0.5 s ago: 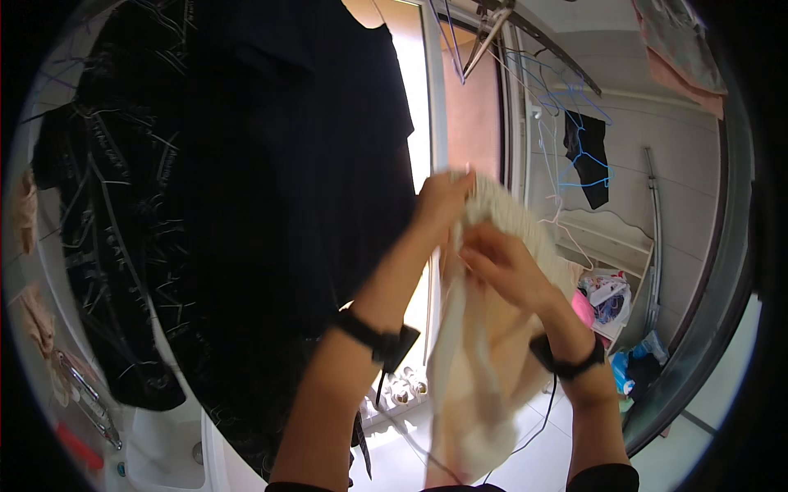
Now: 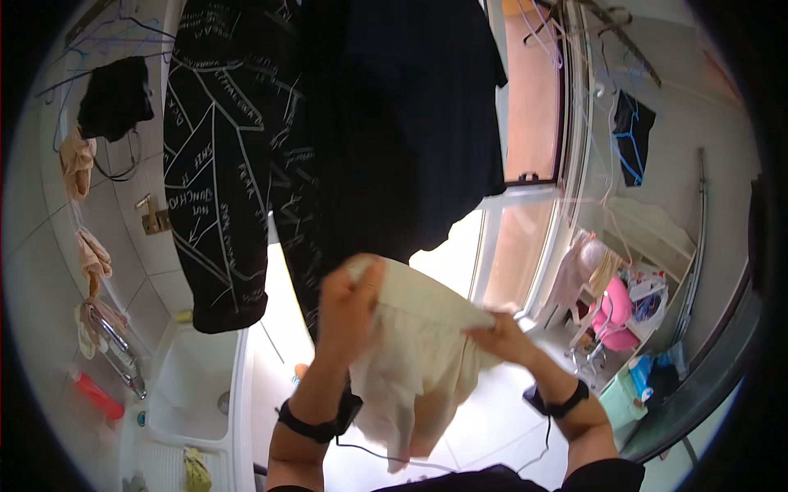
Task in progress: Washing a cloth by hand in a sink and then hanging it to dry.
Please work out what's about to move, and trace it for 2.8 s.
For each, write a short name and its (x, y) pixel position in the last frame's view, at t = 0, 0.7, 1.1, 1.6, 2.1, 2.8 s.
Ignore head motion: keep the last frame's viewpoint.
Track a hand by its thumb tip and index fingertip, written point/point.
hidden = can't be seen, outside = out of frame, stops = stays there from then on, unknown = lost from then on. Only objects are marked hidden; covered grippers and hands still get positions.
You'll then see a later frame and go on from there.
cream shorts: (416, 354) (232, 441) (284, 469) (288, 459) (311, 441) (302, 462)
plain black shirt: (345, 135) (345, 135) (333, 163) (343, 128) (359, 125) (372, 138)
left hand: (377, 262)/(388, 269) (381, 390)/(397, 383) (340, 360)/(341, 341) (313, 287)/(274, 263) (288, 263)/(283, 258) (316, 334)/(317, 326)
right hand: (463, 333)/(461, 322) (210, 425)/(168, 348) (359, 27)/outside (404, 6)/(398, 1) (451, 40)/(453, 25) (473, 91)/(469, 81)

